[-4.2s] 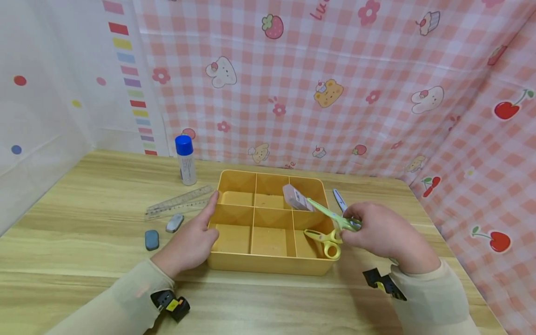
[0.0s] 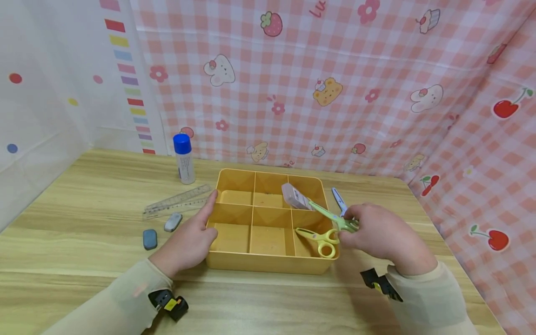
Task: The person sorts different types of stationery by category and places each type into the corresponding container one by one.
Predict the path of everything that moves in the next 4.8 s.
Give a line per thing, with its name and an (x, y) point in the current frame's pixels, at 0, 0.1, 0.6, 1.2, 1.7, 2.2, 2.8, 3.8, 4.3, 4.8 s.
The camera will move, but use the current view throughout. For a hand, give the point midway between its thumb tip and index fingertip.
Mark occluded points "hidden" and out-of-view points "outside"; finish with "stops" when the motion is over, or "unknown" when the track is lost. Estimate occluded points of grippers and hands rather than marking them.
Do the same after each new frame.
green scissors: (335, 218) (334, 218) (332, 218) (331, 221) (327, 222) (321, 229) (313, 236) (318, 238) stops
blue scissors: (342, 204) (342, 204) (342, 204) (342, 204) (342, 204) (342, 204) (342, 204) (342, 204) (346, 209) (347, 213)
right hand: (336, 228) (335, 228) (331, 227) (333, 231) (333, 234) (323, 238) (310, 237) (360, 201) (339, 211) (338, 226)

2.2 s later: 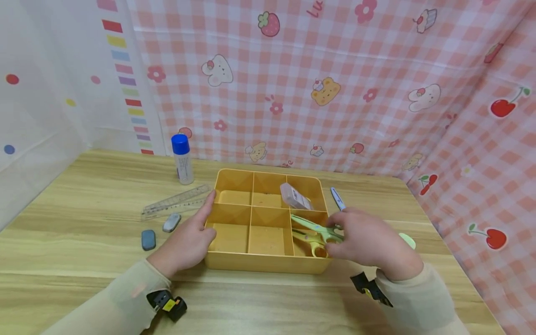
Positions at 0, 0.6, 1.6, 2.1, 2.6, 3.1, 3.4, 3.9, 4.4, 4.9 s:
blue scissors: (340, 203) (340, 203) (340, 203) (344, 209) (345, 213) (350, 219) (354, 216) (360, 206) (359, 200) (351, 203)
right hand: (321, 238) (309, 236) (359, 201) (338, 211) (337, 225) (346, 232) (347, 232) (347, 223) (345, 218) (340, 224)

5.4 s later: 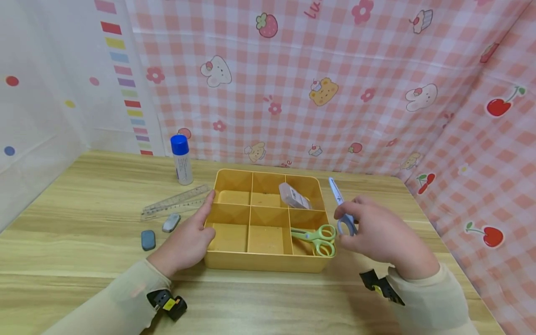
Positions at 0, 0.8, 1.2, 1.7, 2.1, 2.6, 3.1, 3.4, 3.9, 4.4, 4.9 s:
blue scissors: (343, 207) (329, 225) (329, 226) (326, 226) (324, 223) (321, 224) (320, 223) (318, 223) (310, 232) stops
right hand: (333, 227) (328, 245) (328, 248) (325, 248) (328, 246) (328, 245) (328, 244) (326, 245) (318, 249) (314, 248) (310, 244)

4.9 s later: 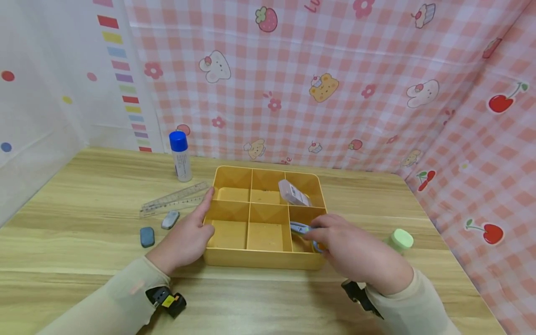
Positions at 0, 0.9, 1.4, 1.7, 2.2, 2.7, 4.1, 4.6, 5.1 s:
right hand: (309, 242) (306, 238) (301, 239) (298, 239) (322, 211) (345, 209) (381, 230) (380, 236) (379, 236)

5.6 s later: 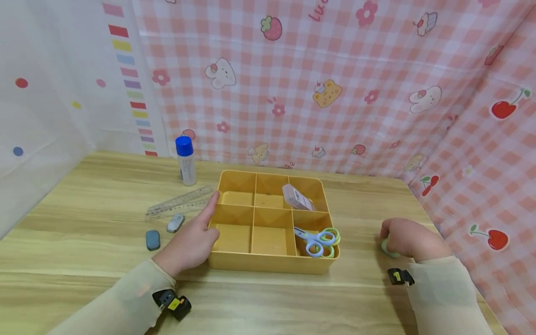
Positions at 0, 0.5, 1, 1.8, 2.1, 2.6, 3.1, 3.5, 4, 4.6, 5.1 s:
small light green bottle: (389, 248) (377, 222) (359, 202) (305, 176) (287, 174) (266, 176) (257, 184) (257, 190) (258, 194) (262, 199) (264, 201)
right hand: (381, 237) (371, 217) (354, 196) (307, 175) (289, 172) (267, 177) (260, 182) (260, 188) (260, 190) (262, 194) (263, 195)

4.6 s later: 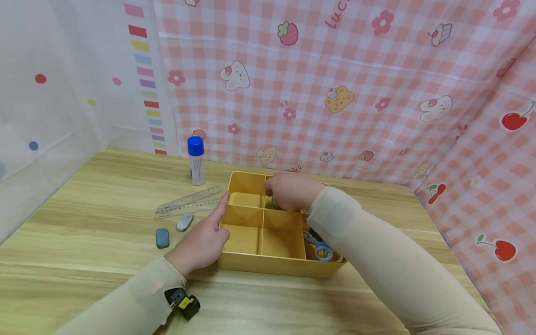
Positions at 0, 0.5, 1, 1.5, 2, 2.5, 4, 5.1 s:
right hand: (272, 196) (272, 197) (271, 199) (272, 201) (271, 201) (272, 201) (285, 185) (310, 163)

